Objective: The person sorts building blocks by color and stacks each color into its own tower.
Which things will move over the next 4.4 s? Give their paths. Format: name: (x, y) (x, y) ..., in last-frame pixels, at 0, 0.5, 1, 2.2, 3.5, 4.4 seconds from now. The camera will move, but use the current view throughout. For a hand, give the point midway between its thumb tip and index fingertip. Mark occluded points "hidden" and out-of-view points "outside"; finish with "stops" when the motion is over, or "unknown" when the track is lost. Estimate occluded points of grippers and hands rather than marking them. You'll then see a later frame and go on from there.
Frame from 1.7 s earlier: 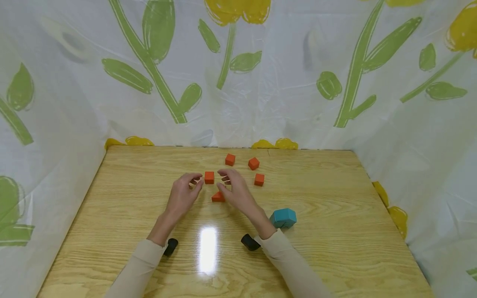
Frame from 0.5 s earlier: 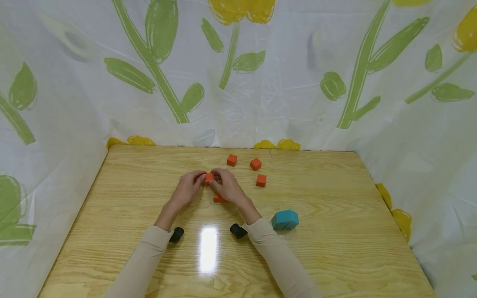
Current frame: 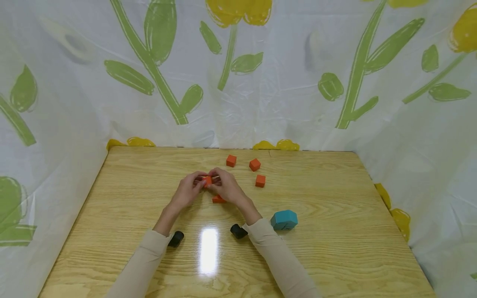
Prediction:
red cube block: (208, 180) (206, 183) (203, 190) (185, 214) (177, 219) (178, 219)
left hand: (204, 179) (203, 182) (200, 191) (183, 216) (176, 222) (177, 223)
right hand: (205, 181) (203, 185) (201, 192) (184, 217) (183, 213) (218, 189)

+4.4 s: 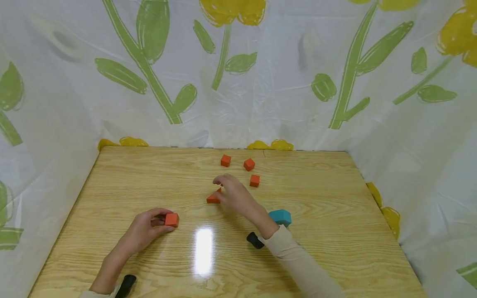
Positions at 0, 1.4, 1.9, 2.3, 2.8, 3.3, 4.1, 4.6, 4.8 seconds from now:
red cube block: (255, 180) (251, 181) (246, 178) (238, 180) (226, 186) (211, 194) (188, 213) (183, 219) (182, 219)
right hand: (212, 189) (249, 181) (241, 177) (235, 179) (223, 187) (208, 195) (183, 216) (178, 221) (177, 220)

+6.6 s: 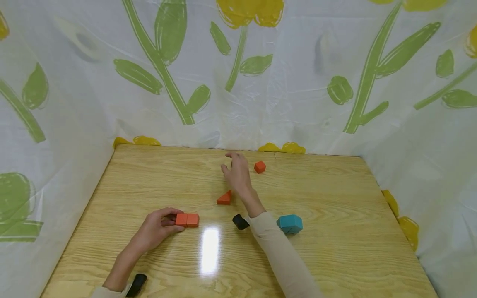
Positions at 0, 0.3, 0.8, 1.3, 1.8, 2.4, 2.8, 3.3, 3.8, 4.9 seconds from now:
red cube block: (236, 162) (236, 162) (235, 162) (235, 163) (232, 163) (224, 170) (219, 177) (209, 187) (196, 198) (181, 217)
right hand: (221, 160) (227, 158) (234, 161) (232, 162) (230, 162) (220, 171) (215, 178) (206, 189) (190, 201) (176, 220)

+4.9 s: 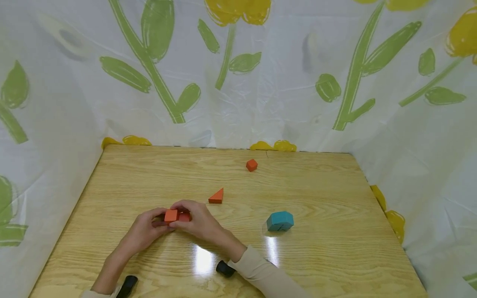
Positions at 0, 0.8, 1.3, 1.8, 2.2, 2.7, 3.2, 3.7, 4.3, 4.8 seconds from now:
red cube block: (252, 165) (252, 165) (252, 165) (252, 165) (252, 165) hidden hidden hidden (244, 165) (235, 168)
right hand: (166, 219) (168, 216) (182, 194) (200, 175) (219, 165) (235, 161) (245, 164) (245, 168) (243, 165) (232, 169)

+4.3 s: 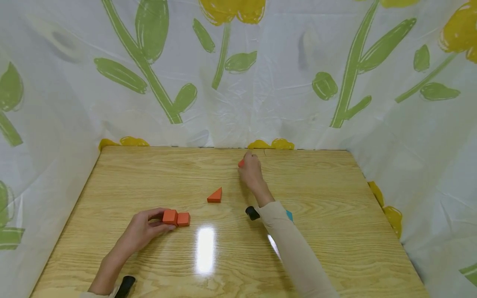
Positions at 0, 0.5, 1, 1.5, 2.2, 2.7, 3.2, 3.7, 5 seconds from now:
red cube block: (242, 164) (233, 167) (221, 173) (207, 182) (191, 201) (183, 213) stops
right hand: (241, 165) (230, 168) (216, 173) (202, 183) (186, 204) (177, 216) (176, 216) (195, 202) (207, 200)

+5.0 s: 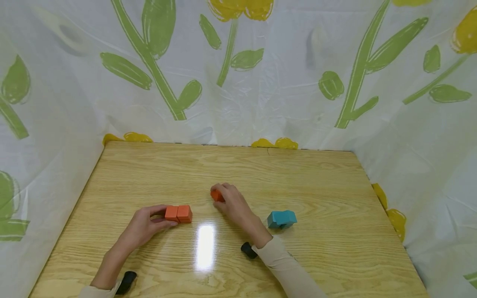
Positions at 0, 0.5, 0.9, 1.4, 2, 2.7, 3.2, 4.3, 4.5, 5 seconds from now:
red triangular block: (217, 195) (211, 196) (198, 198) (186, 205) (178, 210) stops
right hand: (210, 198) (204, 197) (190, 200) (178, 206) (171, 210) (176, 210) (192, 211) (239, 215) (248, 216) (266, 219)

